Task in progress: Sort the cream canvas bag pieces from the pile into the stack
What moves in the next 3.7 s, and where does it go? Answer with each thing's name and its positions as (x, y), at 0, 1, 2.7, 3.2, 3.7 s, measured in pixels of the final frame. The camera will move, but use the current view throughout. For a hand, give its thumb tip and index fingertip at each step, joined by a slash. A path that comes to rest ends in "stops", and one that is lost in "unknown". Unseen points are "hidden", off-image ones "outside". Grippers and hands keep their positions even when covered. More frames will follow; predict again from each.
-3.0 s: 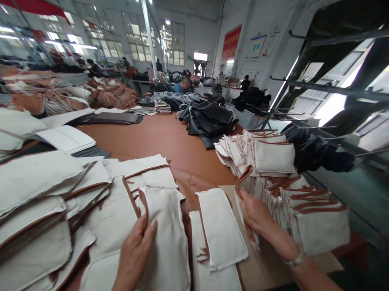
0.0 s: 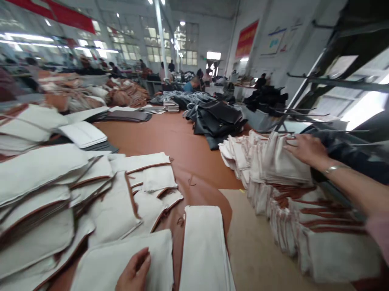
long cream canvas panel: (204, 249) (210, 254) hidden hidden hidden
wide cream canvas panel: hidden outside (190, 213) (193, 206) (188, 196)
cream canvas piece with brown trim: (115, 210) (115, 210) (115, 210) (114, 205) (181, 198)
right hand: (283, 148)/(285, 144) (221, 222)/(215, 220) (201, 213)/(192, 214) (199, 201)/(191, 195) (189, 204)/(185, 193)

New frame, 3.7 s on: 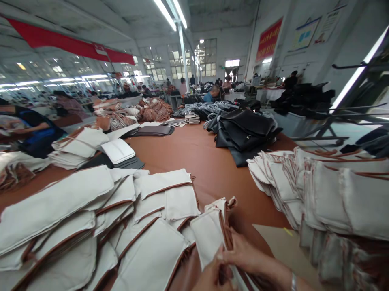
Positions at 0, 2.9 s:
small cream canvas piece: (181, 202) (201, 210)
left hand: (227, 280)/(229, 252) (192, 205)/(194, 201)
right hand: (223, 259)/(215, 233) (233, 205)/(230, 206)

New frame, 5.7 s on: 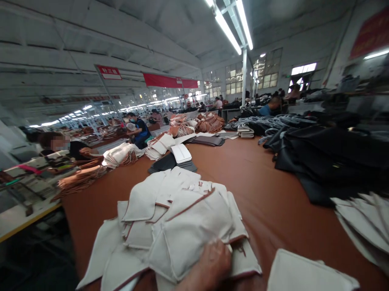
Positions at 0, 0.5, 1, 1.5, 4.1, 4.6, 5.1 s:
cream canvas piece with brown trim: (196, 230) (218, 253) (263, 285) outside hidden hidden hidden
cream canvas piece with brown trim: hidden hidden (190, 250) (191, 240) hidden hidden hidden
left hand: (221, 252)/(223, 249) (204, 230)/(199, 228) unknown

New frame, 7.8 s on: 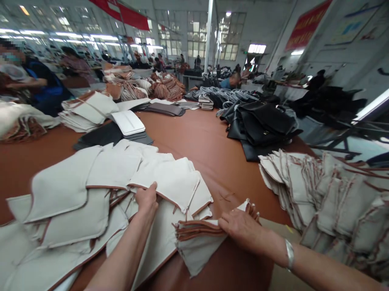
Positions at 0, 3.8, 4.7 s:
bunch of brown-edged canvas panels: hidden (178, 204) (164, 219)
left hand: (157, 181)/(153, 181) (163, 233)/(172, 215) (147, 222)/(146, 218)
right hand: (230, 227)/(224, 228) (224, 235)/(210, 221) (162, 201)/(168, 186)

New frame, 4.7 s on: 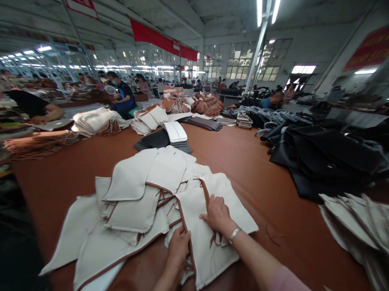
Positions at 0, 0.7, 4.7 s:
bunch of brown-edged canvas panels: (207, 234) (234, 237) hidden
left hand: (191, 231)/(189, 226) (227, 240)/(226, 224) (211, 238)/(205, 226)
right hand: (206, 213)/(212, 198) (232, 238)/(227, 231) outside/(338, 258)

